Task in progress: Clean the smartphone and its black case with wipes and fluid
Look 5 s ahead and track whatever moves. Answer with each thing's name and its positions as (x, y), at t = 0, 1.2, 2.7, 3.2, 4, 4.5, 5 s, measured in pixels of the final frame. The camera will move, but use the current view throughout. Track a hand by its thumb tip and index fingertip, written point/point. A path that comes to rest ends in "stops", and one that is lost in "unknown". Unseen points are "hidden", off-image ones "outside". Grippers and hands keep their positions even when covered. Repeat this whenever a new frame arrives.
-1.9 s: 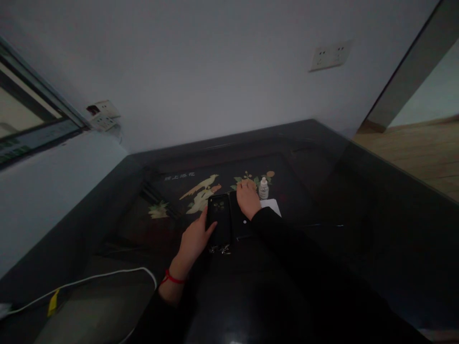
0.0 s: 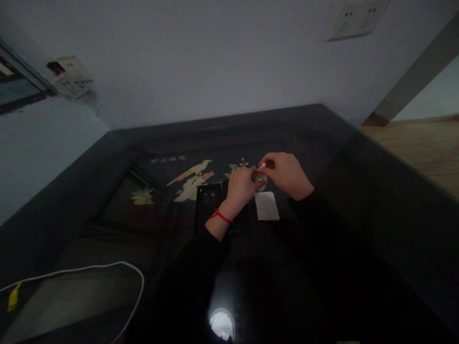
white wipe: (267, 206) (267, 206) (267, 206) (265, 210) (268, 218) (253, 227) (266, 208)
small white bottle cap: (263, 165) (278, 154) (264, 170) stops
left hand: (265, 181)/(259, 177) (265, 182)/(261, 177) (267, 181)/(260, 177) (221, 192)/(221, 183) (197, 208)/(200, 197) (246, 224)/(247, 225) (196, 208)/(191, 208)
right hand: (259, 169)/(259, 168) (278, 151)/(276, 149) (271, 182)/(282, 186) (265, 202)/(269, 195) (269, 206)/(267, 201) (252, 227)/(249, 213) (274, 204)/(268, 203)

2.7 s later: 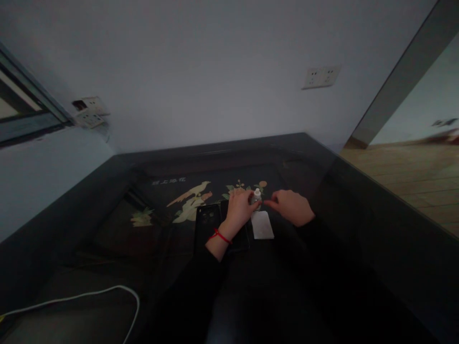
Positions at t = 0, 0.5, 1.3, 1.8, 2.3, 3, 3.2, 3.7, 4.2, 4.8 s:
black phone case: (207, 226) (207, 226) (207, 226) (207, 226) (208, 233) (206, 230) (229, 251) (247, 274) (248, 282) (247, 282)
white wipe: (263, 226) (260, 226) (262, 230) (249, 238) (260, 225) (265, 221) (268, 220) (280, 215) (255, 237) (255, 238)
left hand: (260, 201)/(254, 197) (219, 211)/(219, 203) (197, 227)/(201, 217) (243, 240)/(243, 242) (196, 227)/(191, 228) (199, 223)/(202, 217) (224, 241)/(227, 233) (239, 264)/(243, 250) (243, 266)/(248, 251) (241, 263)/(251, 252)
right hand: (263, 201)/(274, 205) (260, 220)/(263, 213) (263, 223)/(261, 219) (247, 242)/(245, 230) (265, 221)/(261, 220) (272, 216)/(270, 219) (271, 217)/(267, 220) (282, 218)/(274, 212) (259, 249)/(244, 239) (259, 250)/(242, 240)

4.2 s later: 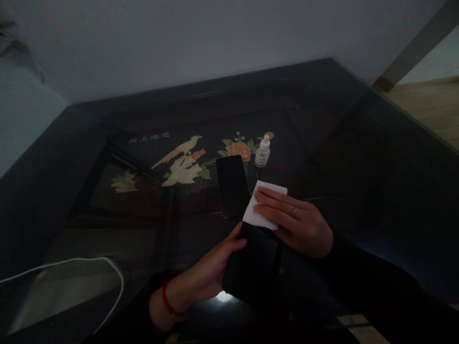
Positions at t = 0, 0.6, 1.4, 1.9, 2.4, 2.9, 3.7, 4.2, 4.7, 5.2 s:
black phone case: (254, 250) (253, 250) (249, 247) (249, 240) (248, 239) (236, 230) (231, 229) (241, 232) (250, 235) (249, 233)
white wipe: (265, 204) (267, 207) (257, 218) (271, 202) (272, 203) (262, 228) (265, 217) (259, 210) (249, 237) (250, 250)
left hand: (250, 241)/(253, 217) (247, 238)/(257, 218) (240, 224)/(269, 235) (237, 221)/(255, 220) (233, 221)/(261, 229) (222, 216)/(248, 217) (215, 213)/(247, 221) unknown
right hand: (271, 219)/(250, 209) (272, 223)/(249, 212) (265, 234)/(244, 220) (271, 220)/(258, 206) (269, 216)/(257, 205) (271, 241)/(253, 224) (268, 237)/(251, 221) (261, 225)/(244, 209) (259, 247)/(239, 235) (258, 255)/(239, 246)

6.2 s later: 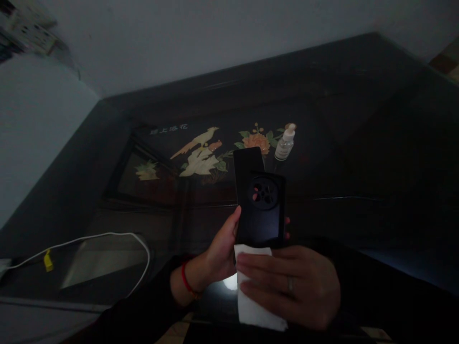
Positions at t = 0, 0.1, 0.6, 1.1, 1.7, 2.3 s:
black phone case: (260, 221) (258, 222) (257, 221) (252, 216) (249, 220) (249, 218)
white wipe: (258, 287) (264, 242) (268, 235) (262, 269) (270, 233) (269, 241)
left hand: (243, 206)/(281, 221) (242, 208)/(276, 218) (240, 205)/(272, 210) (233, 202)/(271, 212) (230, 206)/(260, 202) (228, 205)/(259, 202)
right hand: (266, 278)/(248, 272) (272, 259)/(251, 247) (276, 252)/(255, 238) (271, 264)/(252, 257) (279, 249)/(257, 235) (277, 253)/(259, 243)

